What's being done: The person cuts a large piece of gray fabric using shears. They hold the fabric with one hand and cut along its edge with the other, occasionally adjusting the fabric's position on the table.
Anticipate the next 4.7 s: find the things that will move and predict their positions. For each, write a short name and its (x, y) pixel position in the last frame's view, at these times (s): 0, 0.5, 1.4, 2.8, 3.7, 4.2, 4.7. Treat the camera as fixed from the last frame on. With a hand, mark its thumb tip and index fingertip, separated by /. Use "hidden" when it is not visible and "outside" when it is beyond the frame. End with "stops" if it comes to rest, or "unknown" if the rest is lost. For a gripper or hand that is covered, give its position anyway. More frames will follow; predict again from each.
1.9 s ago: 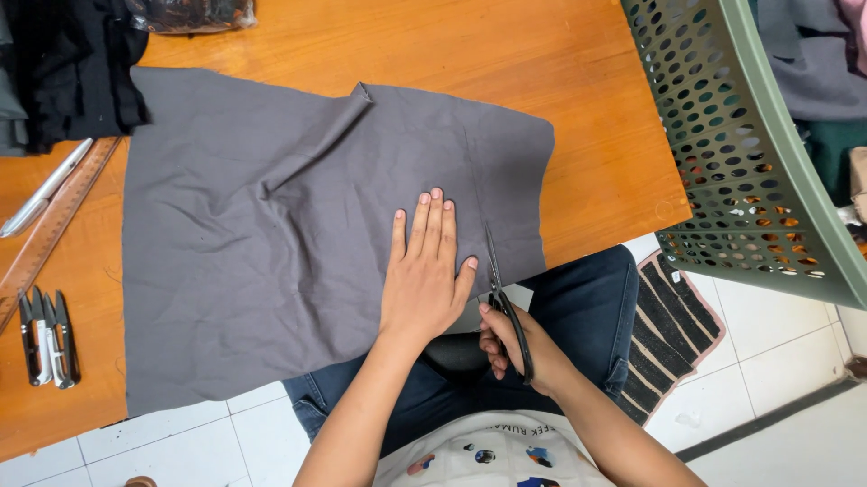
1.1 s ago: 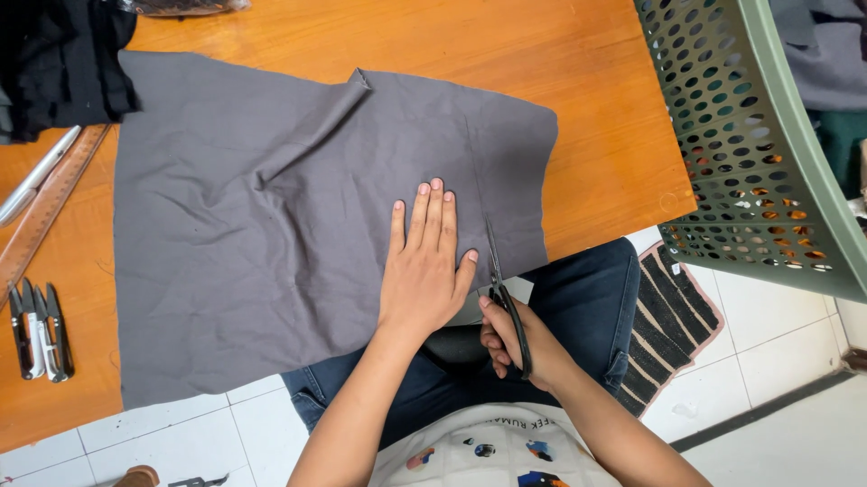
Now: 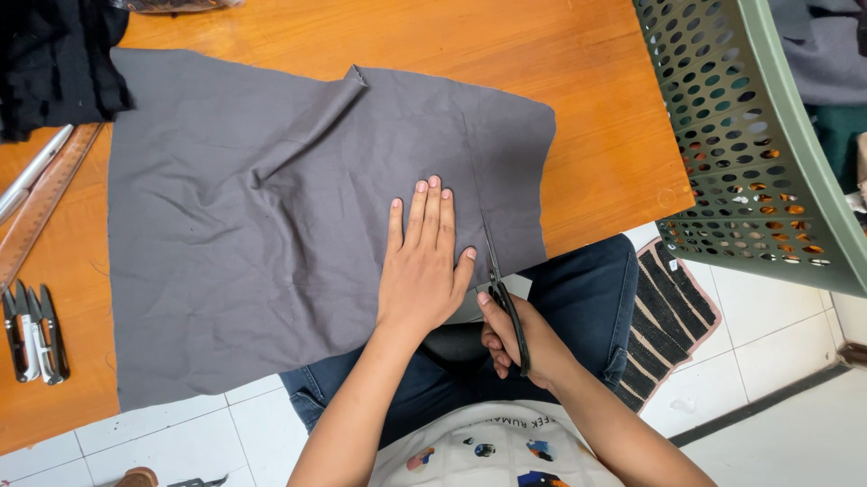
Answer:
large gray fabric piece: (310, 211) (311, 220) (312, 236) stops
black-handled shears: (501, 292) (501, 292) (514, 325) (501, 295) stops
right hand: (481, 291)/(478, 319) (482, 291)/(476, 321) (492, 317)/(497, 349) (483, 286)/(485, 321) (483, 290)/(485, 325) (485, 291)/(486, 327) (479, 296)/(485, 328)

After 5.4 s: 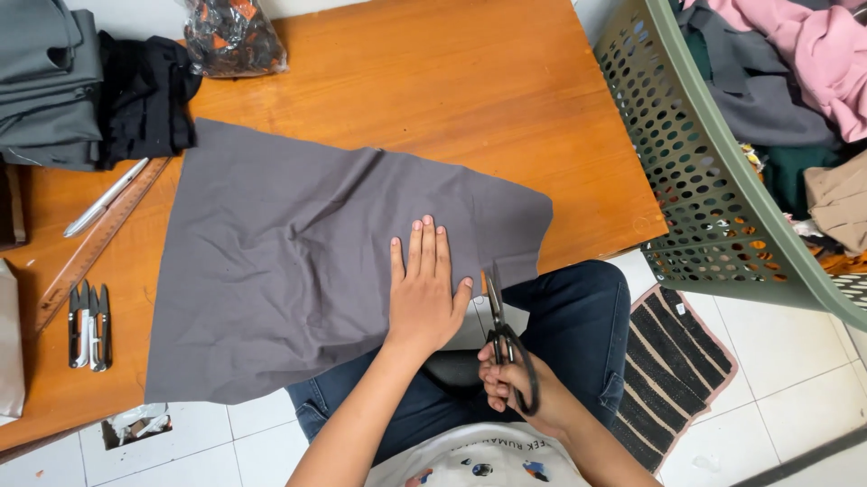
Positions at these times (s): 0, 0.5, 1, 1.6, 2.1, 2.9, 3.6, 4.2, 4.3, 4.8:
black-handled shears: (504, 335) (499, 341) (491, 319) (490, 312) stops
left hand: (468, 278)/(441, 228) (461, 255)/(453, 208) (460, 252)/(446, 205) stops
right hand: (491, 370)/(481, 360) (494, 359)/(469, 355) (487, 324)/(462, 331) (485, 317)/(465, 328) (484, 316)/(466, 332) (483, 313)/(465, 335) stops

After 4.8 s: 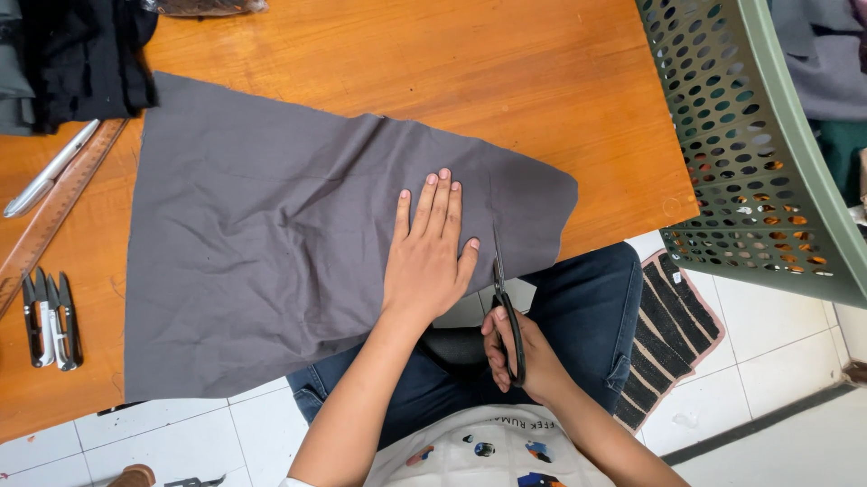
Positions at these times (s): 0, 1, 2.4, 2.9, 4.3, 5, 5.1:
right hand: (494, 307)/(481, 334) (499, 305)/(486, 331) (490, 286)/(483, 322) stops

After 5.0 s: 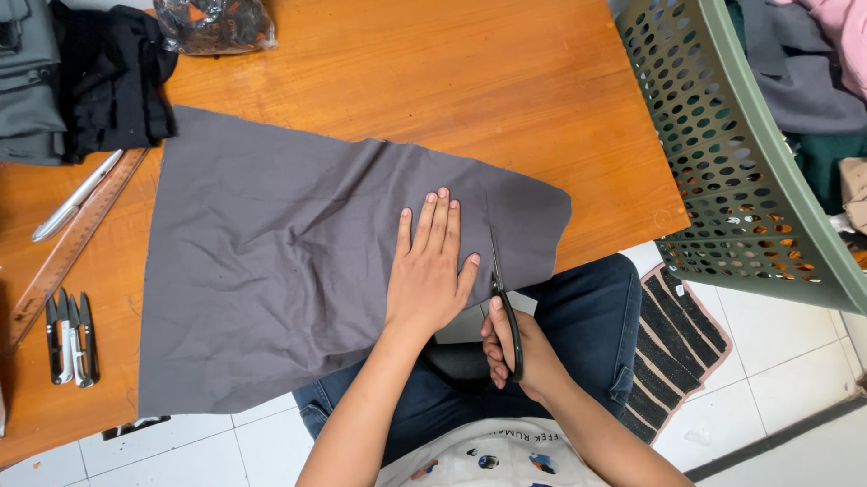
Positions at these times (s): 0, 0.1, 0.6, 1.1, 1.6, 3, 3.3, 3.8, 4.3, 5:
black-handled shears: (504, 299) (504, 299) (504, 298) (509, 335) (506, 316) (504, 309) (507, 306) (504, 297) (503, 296) (506, 310)
right hand: (490, 295)/(483, 336) (490, 295)/(484, 335) (492, 294)/(486, 335) (497, 333)/(491, 363) (493, 313)/(487, 344) (491, 309)/(488, 343) (493, 301)/(492, 340) (490, 290)/(485, 330) (489, 294)/(486, 333) (497, 301)/(489, 340)

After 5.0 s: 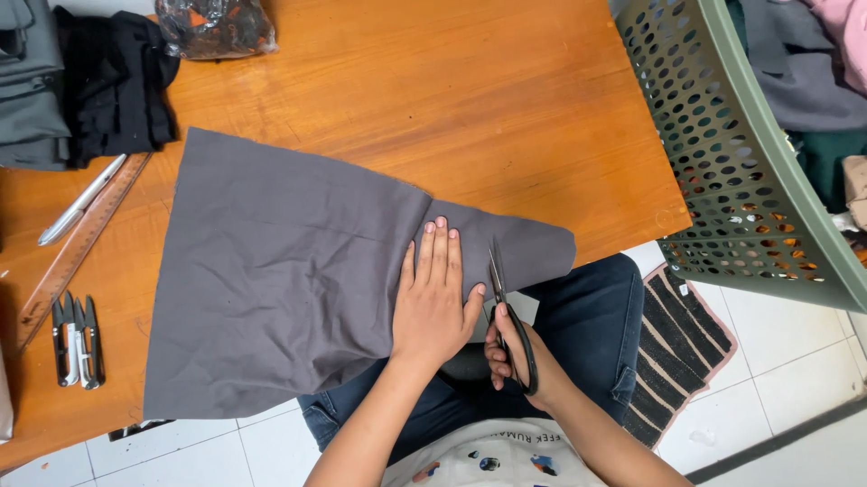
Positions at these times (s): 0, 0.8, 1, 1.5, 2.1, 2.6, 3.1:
large gray fabric piece: (332, 273) (330, 273) (331, 273) (330, 273) (327, 275) (336, 238) (348, 249)
black-handled shears: (507, 311) (504, 300) (504, 300) (502, 300) (529, 301) (562, 322) (586, 240)
left hand: (482, 284)/(454, 230) (482, 284)/(454, 231) (482, 284)/(454, 231) (482, 285)/(454, 231) (480, 283)/(473, 222) (489, 186)/(467, 118) (465, 284)/(413, 229)
right hand: (497, 302)/(489, 341) (493, 293)/(486, 332) (491, 295)/(486, 333) (491, 300)/(489, 334) (520, 299)/(521, 334) (551, 322)/(543, 342) (553, 255)/(594, 254)

